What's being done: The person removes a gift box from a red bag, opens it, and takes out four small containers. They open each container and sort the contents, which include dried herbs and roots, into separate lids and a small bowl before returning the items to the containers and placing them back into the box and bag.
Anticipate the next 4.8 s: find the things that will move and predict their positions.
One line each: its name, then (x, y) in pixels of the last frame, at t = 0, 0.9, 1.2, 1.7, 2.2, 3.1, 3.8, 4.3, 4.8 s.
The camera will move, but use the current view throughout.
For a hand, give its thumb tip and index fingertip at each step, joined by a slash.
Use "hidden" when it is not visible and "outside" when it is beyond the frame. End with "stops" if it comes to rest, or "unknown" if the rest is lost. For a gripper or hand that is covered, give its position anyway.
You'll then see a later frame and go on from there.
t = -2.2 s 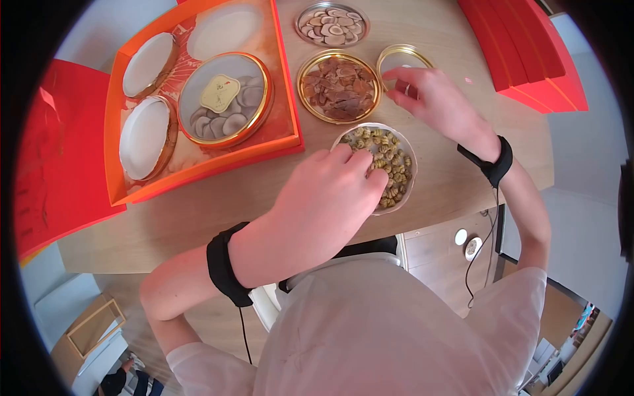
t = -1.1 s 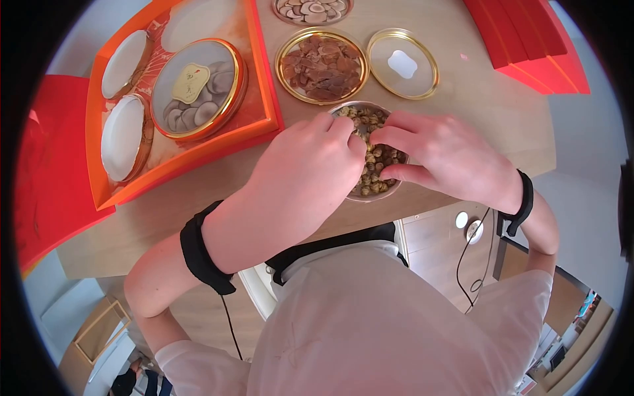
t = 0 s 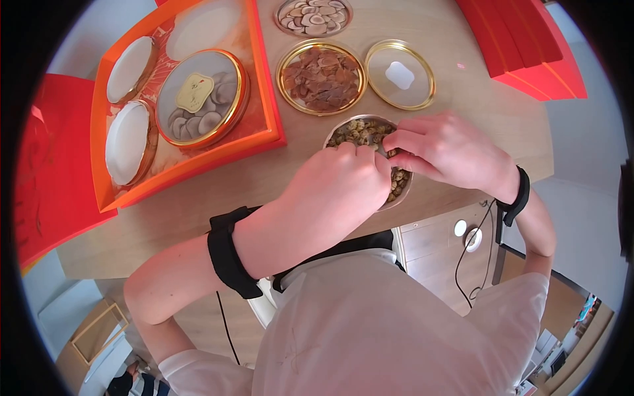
bunch of dried green herb balls: (391, 153) (410, 71) stops
left hand: (349, 186)/(361, 171) (382, 141)/(395, 132) (421, 97)/(418, 92) (403, 124)/(417, 110) (335, 180)/(357, 159) (340, 181)/(354, 166) (374, 124)/(384, 120) (420, 92)/(420, 80) (350, 175)/(355, 157)
right hand: (396, 162)/(398, 150) (422, 73)/(417, 52) (428, 72)/(423, 57) (427, 77)/(421, 66) (429, 75)/(427, 58) (393, 170)/(395, 151) (394, 175)/(394, 160) (416, 166)/(415, 149) (416, 92)/(415, 75)

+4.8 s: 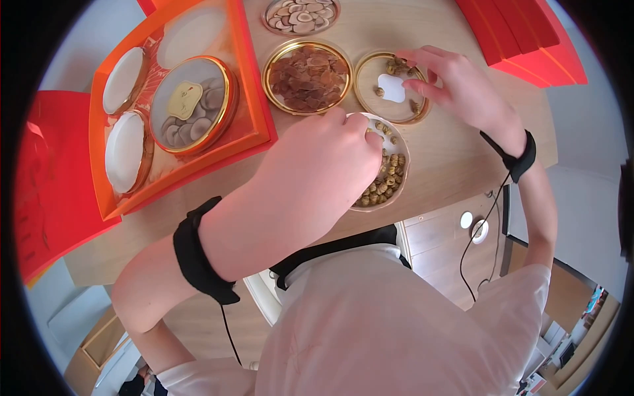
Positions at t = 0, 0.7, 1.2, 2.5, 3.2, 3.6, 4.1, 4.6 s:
left hand: (344, 172)/(348, 153) (351, 184)/(348, 157) (343, 181)/(344, 165) (322, 180)/(329, 172) (403, 105)/(403, 92) (348, 187)/(351, 157) (350, 193)/(341, 161) (347, 191)/(338, 169)
right hand: (409, 83)/(408, 66) (391, 192)/(393, 164) (398, 186)/(401, 173) (399, 182)/(394, 174) (432, 70)/(421, 56) (388, 177)/(381, 138) (376, 195)/(382, 156) (383, 197)/(385, 179)

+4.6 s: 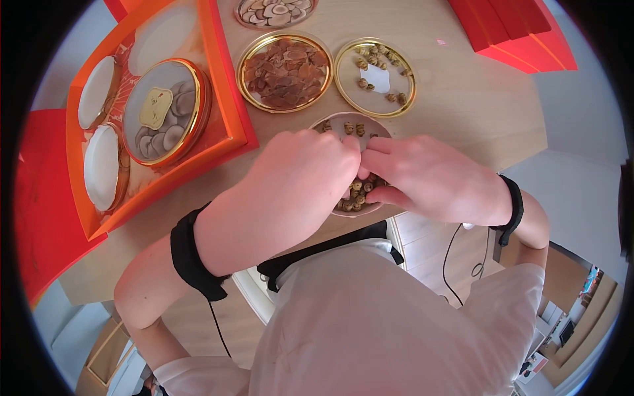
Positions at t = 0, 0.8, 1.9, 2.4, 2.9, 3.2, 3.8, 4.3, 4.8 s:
left hand: (337, 191)/(326, 170) (330, 190)/(327, 177) (318, 202)/(329, 190) (316, 207)/(329, 192) (324, 200)/(328, 190) (323, 198)/(329, 189) (331, 194)/(331, 185) (393, 101)/(393, 90) (321, 130)/(325, 122)
right hand: (377, 196)/(377, 177) (391, 97)/(388, 82) (387, 102)/(381, 80) (387, 110)/(380, 85) (389, 111)/(383, 86) (389, 109)/(386, 87) (395, 110)/(392, 90) (421, 91)/(418, 71) (396, 132)/(388, 111)

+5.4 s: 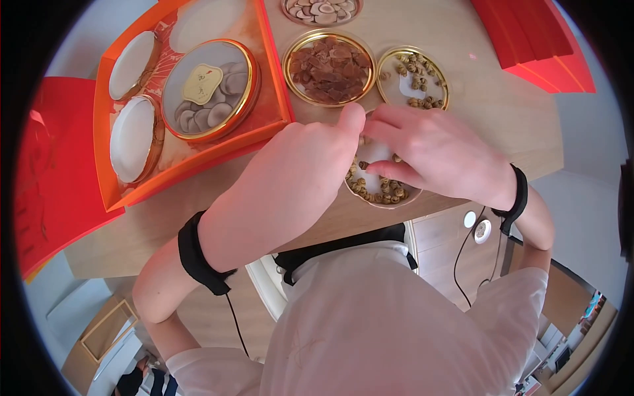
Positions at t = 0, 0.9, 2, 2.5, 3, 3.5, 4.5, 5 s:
left hand: (332, 155)/(342, 140) (374, 185)/(363, 154) (367, 167)/(362, 162) (364, 164)/(363, 158) (372, 145)/(375, 136) (419, 107)/(416, 101) (353, 182)/(354, 154) (360, 182)/(353, 162)
right hand: (381, 167)/(378, 144) (409, 184)/(412, 151) (409, 165)/(409, 158) (419, 160)/(419, 158) (424, 158)/(414, 151) (436, 73)/(427, 57) (395, 190)/(399, 160) (394, 185)/(401, 169)

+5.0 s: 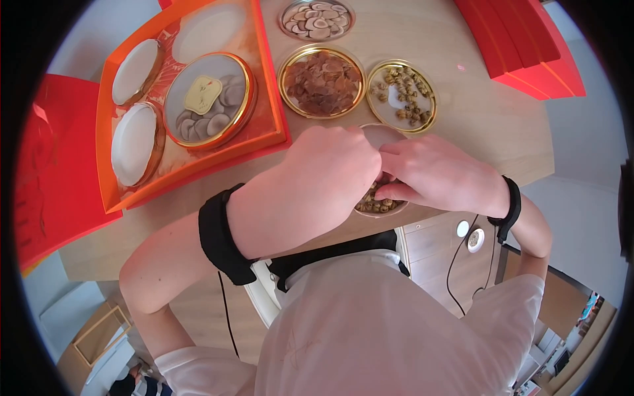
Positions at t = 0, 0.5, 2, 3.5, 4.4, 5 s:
left hand: (351, 191)/(345, 171) (344, 195)/(341, 186) (358, 134)/(371, 121) (362, 207)/(357, 198) (361, 192)/(366, 184) (415, 118)/(419, 106)
right hand: (384, 194)/(391, 178) (388, 195)/(388, 181) (419, 139)/(415, 121) (408, 183)/(409, 170) (408, 172)/(414, 164) (414, 175)/(412, 170)

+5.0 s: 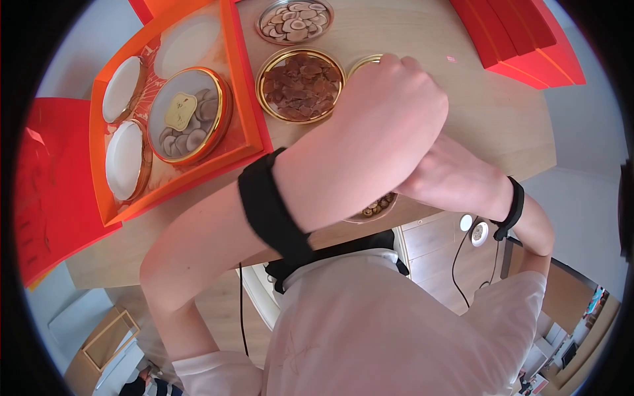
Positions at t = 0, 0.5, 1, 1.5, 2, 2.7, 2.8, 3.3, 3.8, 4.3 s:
left hand: (395, 117)/(400, 103) (376, 128)/(358, 117) (322, 150)/(325, 138) (329, 167)/(323, 156) (335, 204)/(323, 173) (337, 208)/(321, 175) (337, 208)/(322, 175) (320, 201)/(320, 182) (314, 198)/(315, 192) (315, 199)/(316, 196)
right hand: (399, 176)/(397, 171) (398, 183)/(399, 177) (398, 183)/(396, 178) (398, 168)/(390, 159) (397, 150)/(391, 128) (391, 204)/(400, 171) (390, 204)/(397, 172) (397, 192)/(404, 173) (397, 192)/(406, 177) (399, 184)/(402, 177)

